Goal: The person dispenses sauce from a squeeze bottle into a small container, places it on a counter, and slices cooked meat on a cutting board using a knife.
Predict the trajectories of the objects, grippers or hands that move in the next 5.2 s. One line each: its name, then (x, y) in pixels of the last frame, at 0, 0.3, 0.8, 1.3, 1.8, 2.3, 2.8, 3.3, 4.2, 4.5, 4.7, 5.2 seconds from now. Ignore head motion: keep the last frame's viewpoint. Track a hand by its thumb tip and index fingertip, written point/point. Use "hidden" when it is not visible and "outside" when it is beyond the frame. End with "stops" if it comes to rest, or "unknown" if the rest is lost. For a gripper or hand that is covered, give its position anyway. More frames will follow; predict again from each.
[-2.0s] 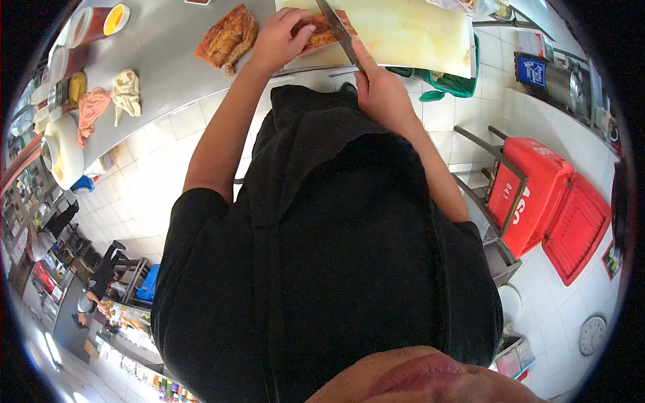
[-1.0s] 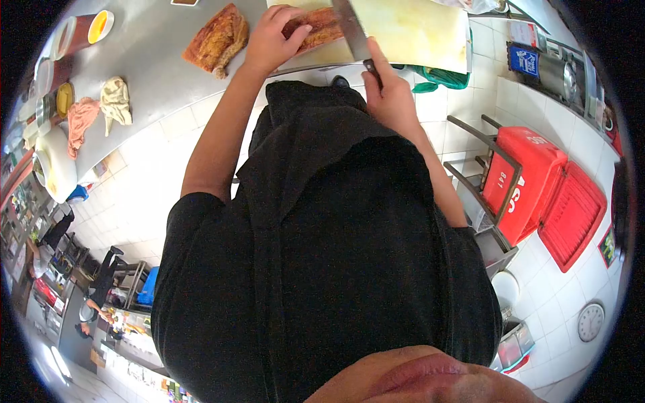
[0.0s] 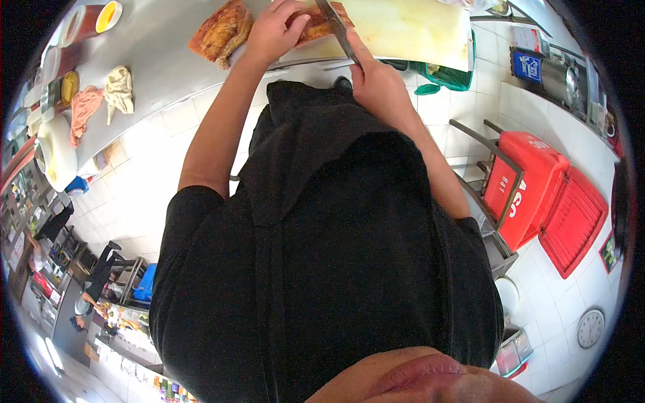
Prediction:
chef's knife: (339, 30) (337, 29) (323, 15) outside (326, 19) (323, 9) (354, 44) (415, 53) (410, 37) (412, 40) (411, 37) (408, 36)
large roasted pork belly piece: (314, 26) (327, 23) (324, 22) (319, 22) (322, 26) (315, 22) (313, 17) (300, 28) stops
small roasted pork belly chunk: hidden hidden hidden hidden (340, 10) (340, 10) (340, 10) (346, 10) hidden hidden outside outside
left hand: (305, 15)/(306, 6) (318, 19)/(316, 11) (317, 19)/(313, 9) (324, 27)/(317, 9) (326, 35)/(315, 11) (327, 30)/(317, 9) (326, 31)/(315, 9) (350, 21)/outside unknown
right hand: (354, 69)/(351, 32) (354, 67)/(351, 28) (341, 50)/(337, 14) (332, 33)/(327, 2) (347, 58)/(339, 23) (348, 58)/(336, 18) (377, 87)/(367, 51) (414, 87)/(428, 60) (411, 76)/(424, 49) (408, 76)/(425, 51) (409, 75)/(424, 48) (406, 72)/(422, 46)

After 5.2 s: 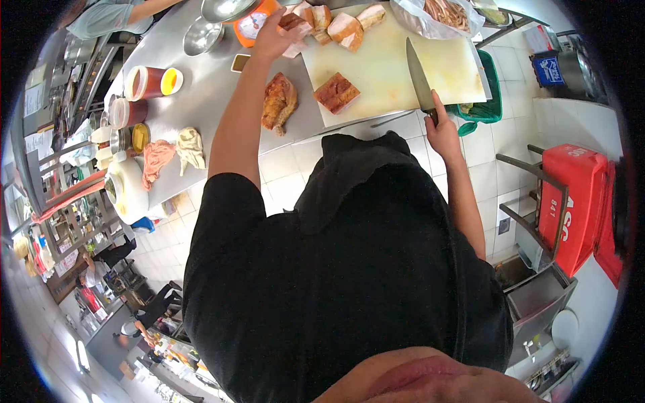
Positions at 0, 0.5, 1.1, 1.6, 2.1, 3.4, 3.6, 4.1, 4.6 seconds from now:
chef's knife: (421, 85) (396, 94) (408, 96) (410, 96) (408, 94) (403, 92) (405, 91) (409, 90) (389, 82)
large roasted pork belly piece: (337, 93) (337, 93) (359, 75) (332, 67) outside outside outside (358, 74) (359, 87)
left hand: (299, 29)/(285, 10) (326, 99)/(313, 87) (371, 81)/(354, 50) (349, 73)/(319, 39) outside outside outside (373, 85)/(359, 54) (369, 94)/(364, 70)
right hand: (428, 119)/(435, 91) (414, 130)/(414, 102) (418, 131)/(422, 103) (420, 132)/(424, 105) (419, 130)/(423, 102) (412, 128)/(418, 101) (414, 128)/(420, 101) (422, 126)/(423, 99) (407, 116)/(401, 87)

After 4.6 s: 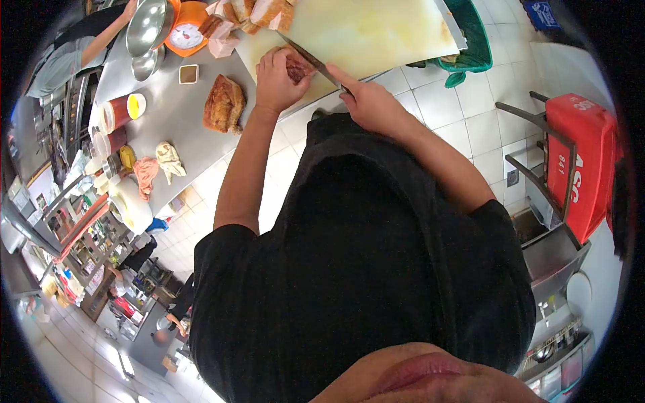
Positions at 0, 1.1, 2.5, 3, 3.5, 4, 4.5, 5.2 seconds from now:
chef's knife: (314, 62) (324, 45) (273, 80) (264, 84) (268, 84) (262, 87) (263, 87) (269, 91)
large roasted pork belly piece: (297, 69) (280, 76) (272, 89) stops
left hand: (306, 76)/(292, 52) (295, 83)/(264, 60) (287, 101)/(261, 82) stops
right hand: (344, 95)/(330, 64) (353, 82)/(341, 48) (309, 109)/(289, 78) (302, 111)/(280, 81) (303, 112)/(281, 81) (297, 112)/(274, 81) (297, 112)/(275, 85) (304, 115)/(279, 91)

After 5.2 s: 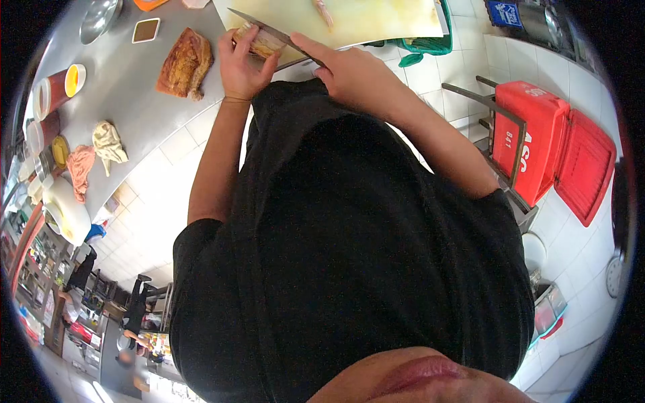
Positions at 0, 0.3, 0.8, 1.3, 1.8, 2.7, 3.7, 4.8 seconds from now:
chef's knife: (277, 35) (275, 34) (274, 32) (273, 32) (305, 34) (383, 9) (368, 4) (367, 3)
large roasted pork belly piece: (260, 43) (258, 42) (258, 41) (258, 40) (258, 41) hidden hidden (234, 22)
right hand: (315, 66)/(290, 36) (315, 68)/(292, 36) (317, 71)/(293, 40) (316, 69)/(290, 40) (328, 62)/(320, 28) (394, 47)/(401, 28) (373, 50)/(396, 19) (384, 44)/(388, 16)

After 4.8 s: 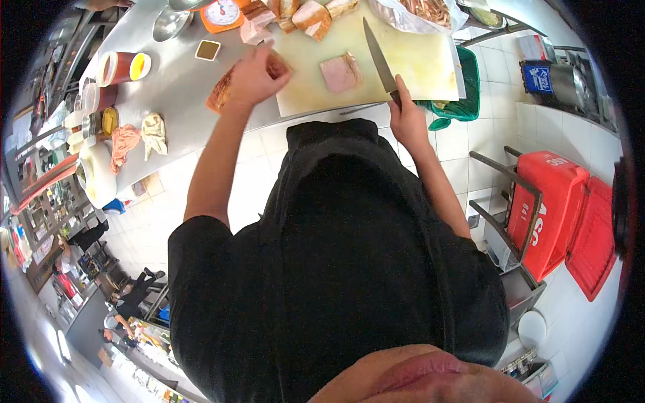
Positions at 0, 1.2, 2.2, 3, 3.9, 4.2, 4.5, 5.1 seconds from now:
chef's knife: (383, 65) (397, 58) (374, 68) (365, 72) (366, 66) (356, 67) (367, 64) (364, 68)
flat pink pork slice: (338, 74) (345, 74) (353, 70) (361, 76) (360, 77) (356, 78) stops
left hand: (291, 75)/(274, 47) (355, 88)/(353, 78) (356, 83)/(354, 72) (357, 81)/(358, 73) (352, 79)/(353, 70) stops
right hand: (394, 104)/(400, 78) (401, 99)/(406, 69) (393, 108)/(388, 80) (391, 112)/(382, 84) (393, 102)/(379, 74) (392, 108)/(376, 81) (391, 96)/(376, 67) (388, 97)/(377, 68)

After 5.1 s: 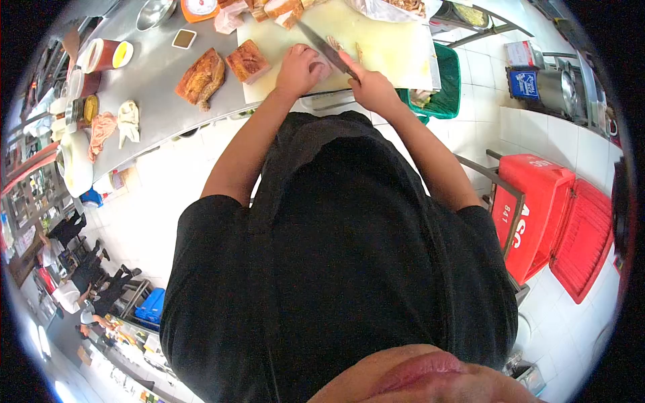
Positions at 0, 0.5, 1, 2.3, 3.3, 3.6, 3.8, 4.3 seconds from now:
chef's knife: (329, 51) (314, 52) (313, 55) (315, 53) (310, 55) (306, 58) stops
flat pink pork slice: (321, 68) (319, 67) (317, 70) (314, 70) (312, 72) stops
left hand: (319, 66)/(316, 56) (317, 66)/(317, 58) (318, 70)/(315, 61) (315, 70)/(312, 61) (312, 73)/(308, 63) stops
right hand: (352, 81)/(341, 51) (352, 90)/(334, 63) (358, 92)/(335, 63) (346, 82)/(330, 54) (350, 93)/(333, 64) (349, 97)/(329, 69) (340, 86)/(324, 57) (344, 96)/(326, 67)

